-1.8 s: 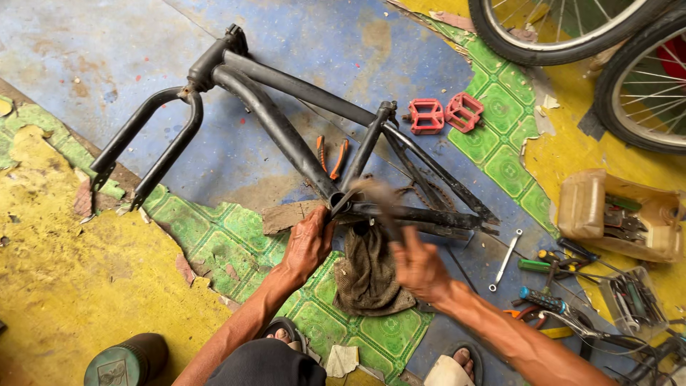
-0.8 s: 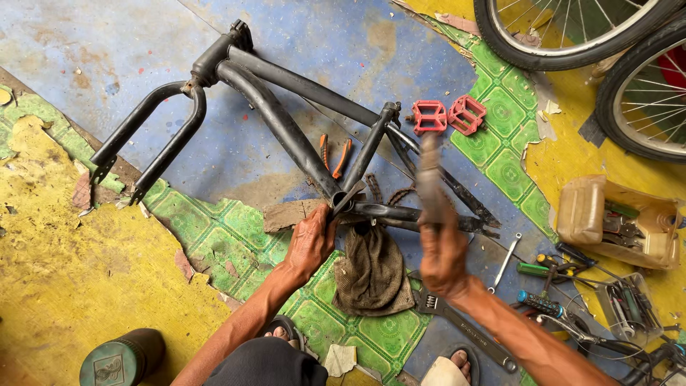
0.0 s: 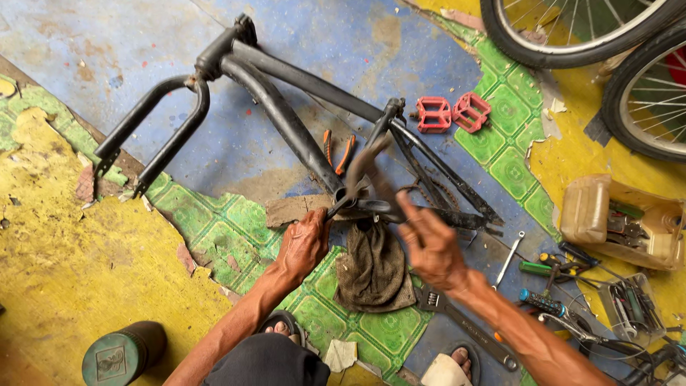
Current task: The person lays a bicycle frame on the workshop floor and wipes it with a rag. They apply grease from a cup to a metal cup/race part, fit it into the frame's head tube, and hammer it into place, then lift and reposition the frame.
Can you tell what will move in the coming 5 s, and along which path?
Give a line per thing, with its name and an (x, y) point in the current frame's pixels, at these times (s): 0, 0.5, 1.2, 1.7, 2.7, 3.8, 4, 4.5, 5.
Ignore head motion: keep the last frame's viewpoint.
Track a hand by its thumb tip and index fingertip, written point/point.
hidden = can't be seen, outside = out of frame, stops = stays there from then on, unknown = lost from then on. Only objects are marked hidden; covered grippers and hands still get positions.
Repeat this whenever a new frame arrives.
claw hammer: (378, 182) (375, 193) (375, 204) (385, 182) (390, 193) (395, 223) (417, 209) (389, 216) (402, 205)
flat metal bar chisel: (341, 205) (339, 208) (341, 215) (342, 197) (343, 202) (304, 220) (305, 224) stops
left hand: (329, 224)/(323, 222) (329, 225)/(325, 221) (332, 231)/(330, 223) (329, 221)/(324, 214) (326, 227)/(324, 221) (298, 245)/(294, 236) (299, 248)/(294, 239) stops
right hand: (404, 229)/(404, 194) (400, 233)/(394, 201) (401, 243)/(393, 212) (407, 227)/(406, 193) (413, 234)/(410, 201) (415, 253)/(417, 247) (420, 251)/(418, 239) (408, 246)/(409, 242) (407, 238)/(408, 219)

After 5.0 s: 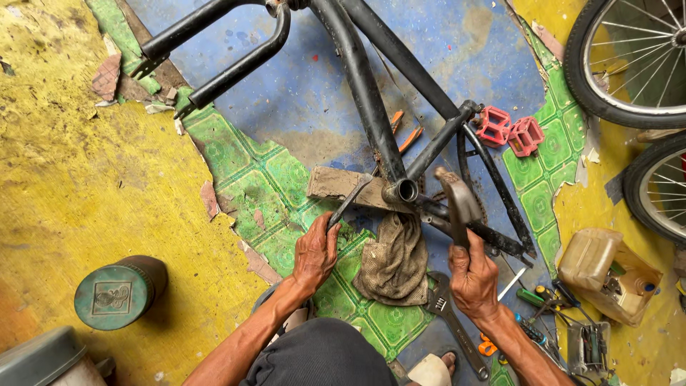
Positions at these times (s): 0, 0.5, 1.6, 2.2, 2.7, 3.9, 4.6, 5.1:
claw hammer: (458, 211) (423, 199) (466, 198) (467, 205) (469, 217) (492, 228) (424, 219) (429, 206)
flat metal bar chisel: (348, 202) (351, 199) (403, 198) (404, 193) (404, 197) (401, 198) (394, 199) (395, 191)
left hand: (335, 226)/(333, 215) (337, 225)/(334, 213) (384, 217)/(382, 209) (378, 214)/(380, 204) (381, 218)/(383, 207) (381, 219)/(379, 212) (379, 216)/(379, 207) (379, 207)/(378, 199)
right hand: (454, 245)/(459, 227) (434, 240)/(442, 209) (459, 244)/(479, 213) (451, 246)/(470, 220) (465, 254)/(460, 238) (467, 256)/(469, 245) (433, 248)/(438, 237) (438, 239)/(443, 230)

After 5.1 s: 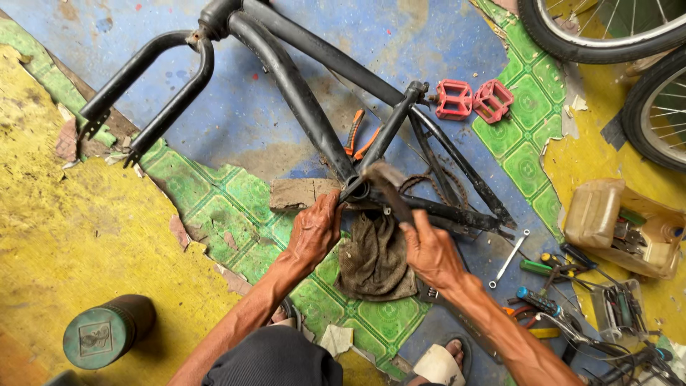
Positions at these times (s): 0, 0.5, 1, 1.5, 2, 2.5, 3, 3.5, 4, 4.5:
claw hammer: (392, 195) (394, 186) (388, 185) (407, 189) (411, 193) (440, 197) (443, 199) (444, 197) (449, 199) (434, 192)
flat metal bar chisel: (353, 188) (354, 181) (351, 181) (357, 187) (360, 191) (364, 194) (365, 195) (363, 193) (359, 187) (361, 179)
left hand: (340, 207)/(338, 199) (338, 204)/(337, 197) (335, 203)/(335, 195) (339, 212)/(337, 205) (341, 218)/(339, 208) (345, 221)/(342, 213) (346, 221)/(343, 212) (344, 215)/(341, 208) (334, 203)/(336, 196) (333, 187)/(335, 184)
right hand: (407, 226)/(411, 217) (408, 217)/(413, 212) (410, 219)/(412, 217) (420, 220)/(424, 211) (425, 232)/(430, 215) (436, 231)/(439, 221) (436, 234)/(445, 224) (433, 230)/(440, 218) (423, 226)/(432, 207) (421, 219)/(427, 213)

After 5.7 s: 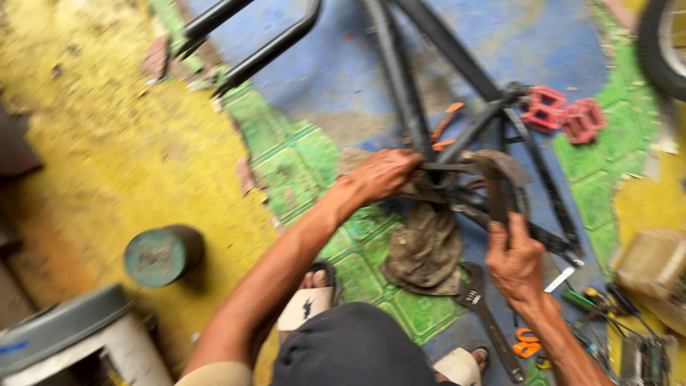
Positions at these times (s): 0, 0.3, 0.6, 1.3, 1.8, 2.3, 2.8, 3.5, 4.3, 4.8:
claw hammer: (496, 191) (530, 179) (472, 190) (618, 220) (555, 210) (522, 210) (469, 205) (510, 200) (470, 188) (482, 182)
flat metal bar chisel: (445, 167) (446, 170) (435, 172) (439, 174) (435, 177) (435, 181) (430, 187) (440, 181) (430, 172) (433, 166)
left hand: (414, 173)/(417, 167) (418, 176)/(414, 174) (414, 179)/(415, 174) (406, 183)/(408, 179) (408, 187)/(409, 179) (408, 196)/(409, 187) (407, 200)/(408, 192) (407, 196)/(409, 187) (407, 183)/(407, 177) (407, 179)/(407, 174)
right hand: (495, 220)/(502, 213) (519, 221)/(521, 221) (481, 224)/(490, 222) (523, 228)/(527, 223) (502, 227)/(507, 223) (494, 234)/(497, 232) (480, 238)/(485, 230) (495, 238)/(507, 228) (482, 225)/(486, 225) (487, 219)/(490, 214)

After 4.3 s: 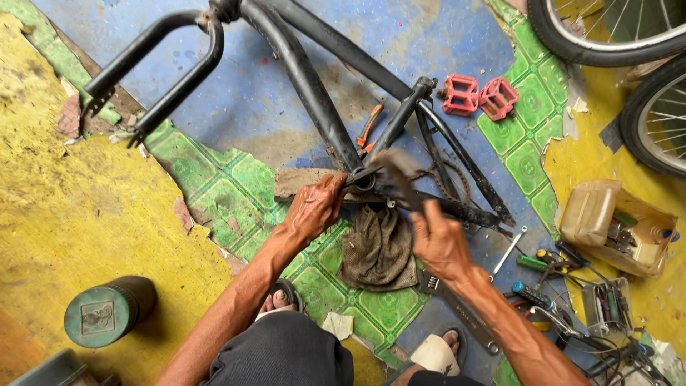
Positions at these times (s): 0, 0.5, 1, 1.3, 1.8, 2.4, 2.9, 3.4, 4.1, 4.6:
claw hammer: (402, 182) (406, 174) (413, 176) (378, 184) (385, 192) (442, 187) (461, 188) (450, 191) (416, 170) (427, 169)
left hand: (343, 189)/(343, 183) (341, 186)/(341, 181) (338, 186)/(340, 177) (342, 186)/(341, 177) (339, 195)/(341, 185) (344, 206)/(346, 192) (346, 204)/(348, 192) (346, 199)/(350, 186) (342, 190)/(343, 181) (342, 186)/(340, 180)
right hand: (418, 215)/(424, 213) (420, 208)/(423, 202) (425, 212)/(430, 210) (406, 210)/(413, 206) (411, 221)/(415, 210) (437, 223)/(440, 215) (439, 221)/(441, 219) (443, 215)/(438, 225) (426, 208)/(431, 206) (421, 209)/(427, 207)

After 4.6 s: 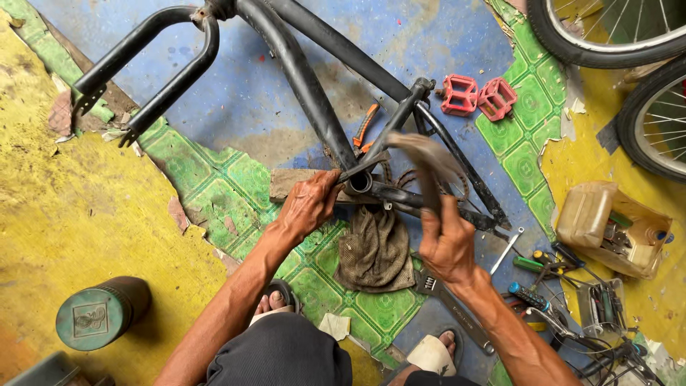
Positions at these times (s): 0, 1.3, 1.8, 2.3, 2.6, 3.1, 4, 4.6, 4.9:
black bicycle frame with fork: (318, 109) (318, 109) (318, 109) (318, 109) (318, 109) (317, 97) (356, 51) stops
claw hammer: (428, 174) (440, 187) (434, 201) (403, 259) (413, 277) stops
flat metal bar chisel: (362, 167) (365, 187) (367, 191) (344, 240) (333, 260) stops
left hand: (339, 186)/(337, 180) (340, 204)/(341, 195) (342, 210)/(343, 203) (326, 248)/(328, 243) (333, 246)/(328, 228) (363, 186)/(347, 158) (409, 128)/(398, 91) (394, 145)/(368, 97) (390, 143)/(368, 115)
right hand: (419, 210)/(425, 208) (430, 220)/(434, 210) (424, 228)/(429, 212) (423, 274)/(428, 262) (422, 247)/(429, 220) (432, 212)/(433, 184) (463, 179)/(453, 165) (460, 177)/(449, 170) (456, 177)/(447, 168)

